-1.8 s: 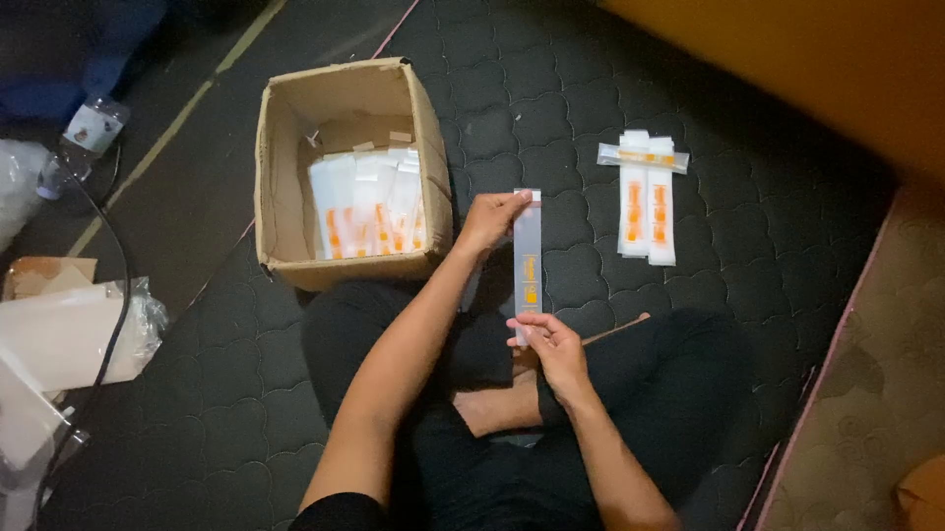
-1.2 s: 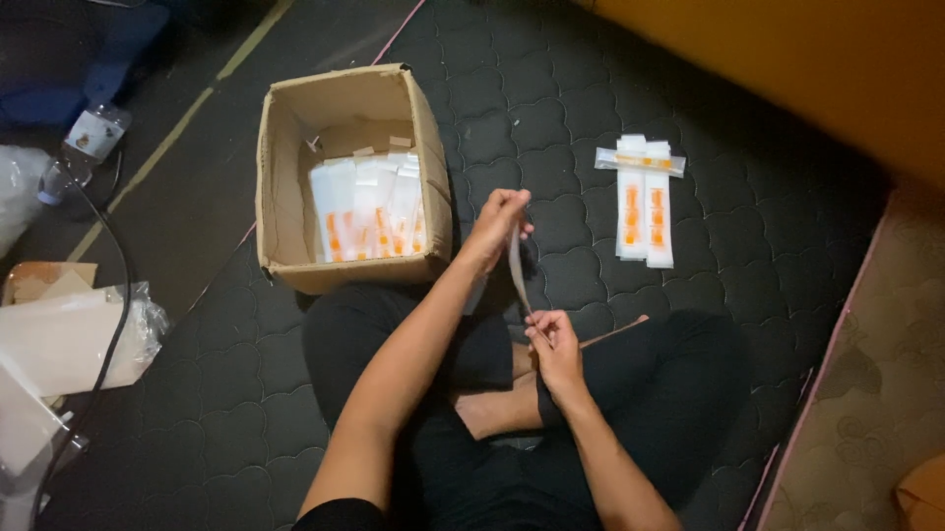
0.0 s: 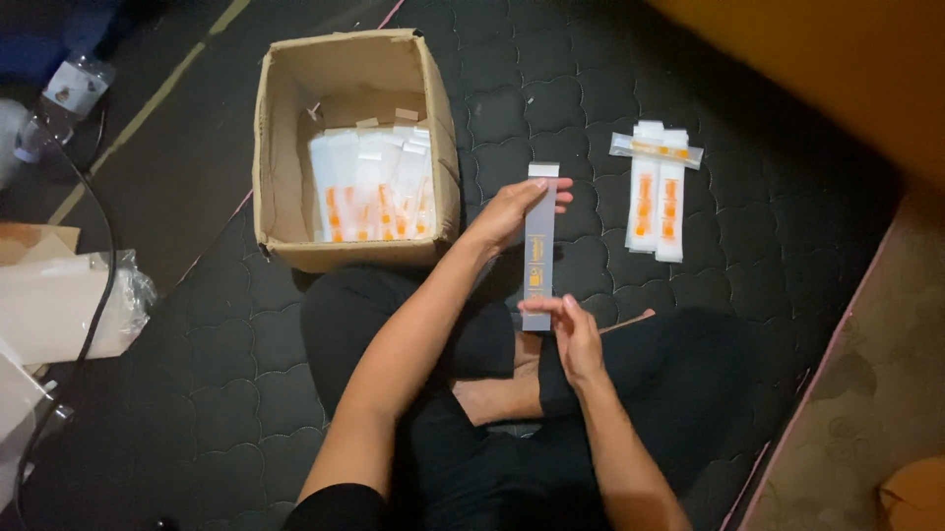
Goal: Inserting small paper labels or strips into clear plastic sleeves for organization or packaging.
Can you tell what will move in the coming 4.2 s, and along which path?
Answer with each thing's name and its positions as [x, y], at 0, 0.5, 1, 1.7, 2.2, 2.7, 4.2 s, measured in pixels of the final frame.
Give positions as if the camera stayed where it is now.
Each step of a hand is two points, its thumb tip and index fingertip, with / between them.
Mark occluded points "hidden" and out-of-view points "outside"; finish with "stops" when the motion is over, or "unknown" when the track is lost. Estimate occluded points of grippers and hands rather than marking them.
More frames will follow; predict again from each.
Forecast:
clear plastic sleeve with orange print: [539, 248] [533, 256] [531, 257] [578, 234] [571, 250] [566, 241] [567, 232]
left hand: [547, 180]/[570, 180] [537, 188]/[554, 195] [532, 191]/[549, 195] [517, 212]/[516, 216] [525, 249]/[525, 250] [531, 243]/[532, 245] [501, 228]/[495, 238]
right hand: [571, 296]/[527, 300] [558, 320]/[522, 324] [556, 321]/[523, 324] [665, 250]/[647, 247] [516, 275]/[523, 230] [555, 266]/[565, 221] [648, 256]/[650, 215]

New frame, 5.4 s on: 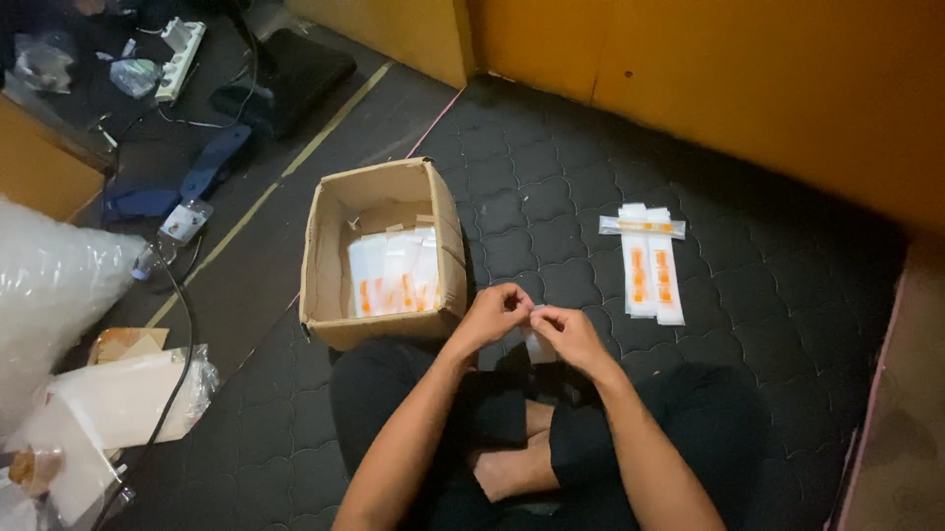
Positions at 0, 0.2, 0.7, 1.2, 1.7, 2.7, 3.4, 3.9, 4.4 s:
clear plastic sleeve with orange print: [539, 342] [542, 339] [535, 302] [532, 302] [530, 303] [531, 304] [593, 317] [572, 309] [561, 309]
left hand: [530, 308]/[533, 308] [532, 308]/[537, 308] [520, 230]/[519, 233] [520, 240]/[522, 243] [509, 240]/[511, 238] [507, 243]/[508, 240] [543, 330]/[543, 328] [502, 317]/[503, 316] [494, 310]/[495, 307]
right hand: [534, 323]/[524, 321] [538, 315]/[526, 317] [549, 351]/[527, 349] [552, 358]/[530, 360] [557, 357]/[534, 357] [567, 355]/[543, 359] [544, 339]/[538, 308] [596, 322]/[589, 295] [617, 320]/[615, 294]

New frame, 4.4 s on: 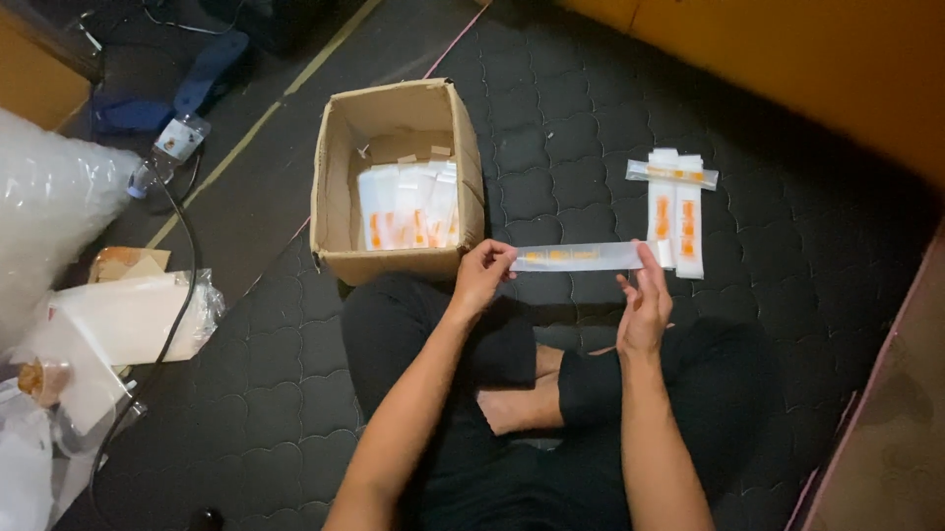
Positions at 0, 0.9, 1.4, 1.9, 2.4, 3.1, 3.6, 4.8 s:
clear plastic sleeve with orange print: [585, 257] [586, 260] [587, 262] [570, 268] [565, 259] [562, 237] [560, 245] [561, 250]
left hand: [513, 253]/[514, 251] [513, 258]/[513, 256] [513, 271]/[517, 268] [561, 223]/[564, 221] [554, 192]/[554, 200] [553, 162]/[552, 167] [568, 171]/[566, 172] [559, 184]/[552, 190]
right hand: [646, 271]/[644, 245] [653, 272]/[649, 248] [651, 263]/[651, 242] [575, 239]/[562, 242] [567, 253]/[552, 257] [574, 302]/[581, 291] [560, 315]/[561, 312] [565, 312]/[563, 317]

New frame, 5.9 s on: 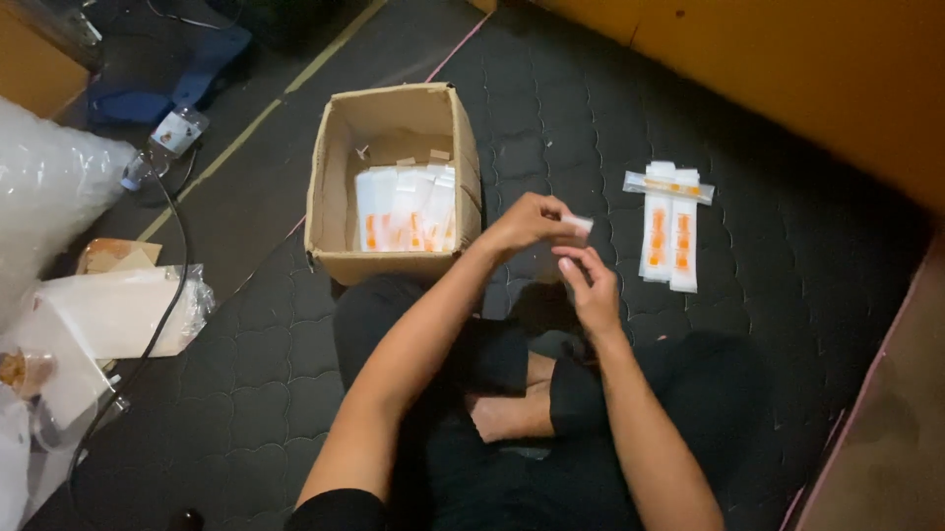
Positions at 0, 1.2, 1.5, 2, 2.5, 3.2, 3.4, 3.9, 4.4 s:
clear plastic sleeve with orange print: [570, 248] [552, 237] [546, 240] [548, 250] [624, 217] [737, 170] [743, 170] [680, 204] [673, 210]
narrow clear packet with orange print: [669, 187] [669, 187] [669, 187] [669, 187] [669, 187] [667, 183] [665, 182] [643, 170] [647, 174]
left hand: [580, 234]/[578, 229] [564, 177]/[556, 169] [556, 183]/[552, 174] [565, 190]/[567, 183] [626, 156]/[623, 149] [626, 188]/[628, 177] [620, 187]/[622, 180] [611, 206]/[606, 192] [615, 205]/[611, 191]
right hand: [560, 258]/[553, 248] [557, 312]/[544, 306] [552, 317]/[539, 312] [562, 310]/[555, 311] [623, 206]/[645, 189] [750, 174]/[755, 167] [748, 178]/[759, 169] [694, 201]/[700, 194] [678, 211]/[688, 211]

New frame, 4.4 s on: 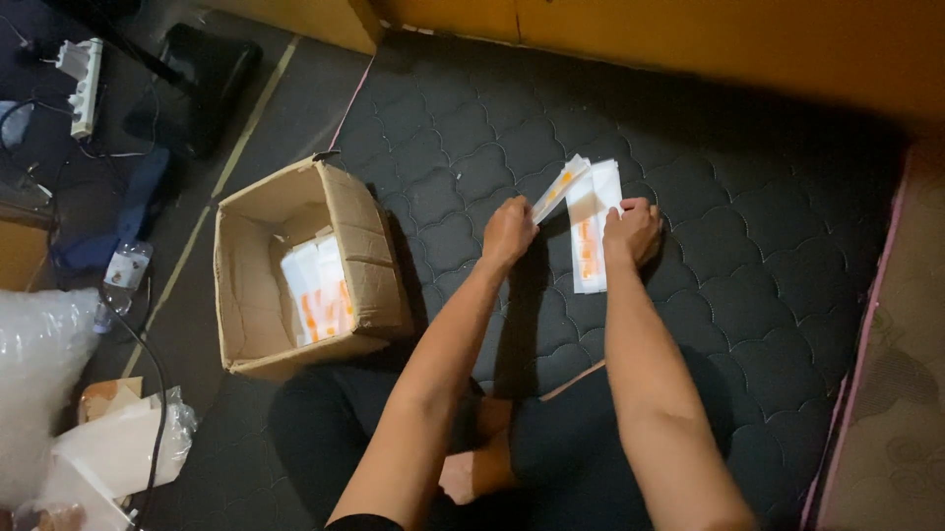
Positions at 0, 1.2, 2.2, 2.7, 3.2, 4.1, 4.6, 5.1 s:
clear plastic sleeve with orange print: [608, 211] [592, 250] stops
clear plastic sleeve with orange print: hidden hidden [350, 269] [281, 246] [314, 243] [444, 309] [459, 310] [470, 310]
left hand: [537, 229]/[529, 216] [312, 242]/[301, 228] [349, 303]/[339, 291] [271, 268]/[274, 260] [311, 279]/[299, 262] [415, 302]/[421, 300] [436, 304]/[436, 306] [435, 317]/[437, 316]
right hand: [612, 211]/[623, 209] [439, 228]/[438, 218] [352, 295]/[362, 285] [283, 248]/[299, 246] [319, 217]/[322, 218] [432, 313]/[433, 297] [418, 357]/[427, 316] [460, 328]/[454, 296]

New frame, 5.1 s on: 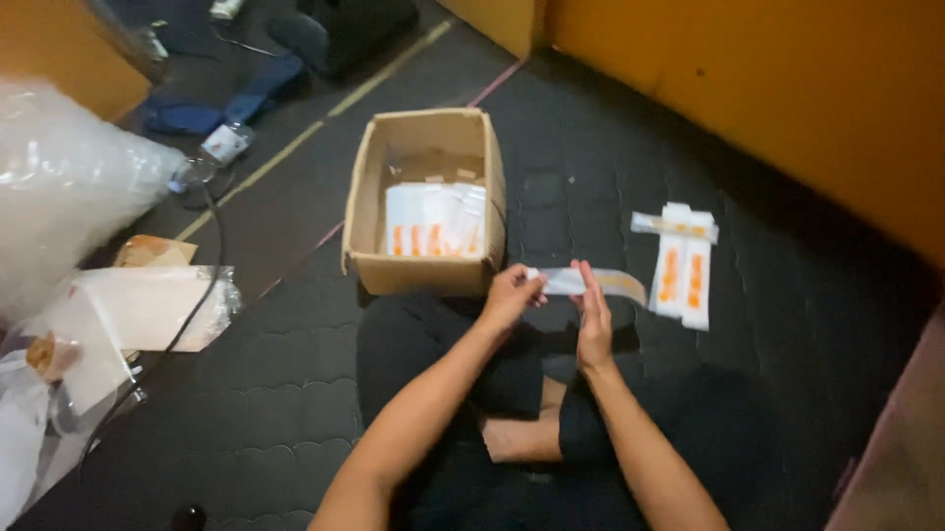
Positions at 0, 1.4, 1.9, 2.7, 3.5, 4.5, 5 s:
clear plastic sleeve with orange print: [588, 282] [586, 272] [588, 273] [594, 306] [577, 318] [564, 302] [564, 303]
left hand: [543, 281]/[542, 282] [530, 263]/[524, 253] [534, 264]/[525, 253] [579, 272]/[579, 271] [599, 277]/[596, 278] [576, 234]/[573, 236] [579, 237]/[577, 238]
right hand: [589, 289]/[584, 263] [637, 286]/[661, 264] [642, 286]/[662, 268] [598, 289]/[594, 279] [596, 277]/[574, 287] [573, 332]/[546, 345] [575, 332]/[547, 345]

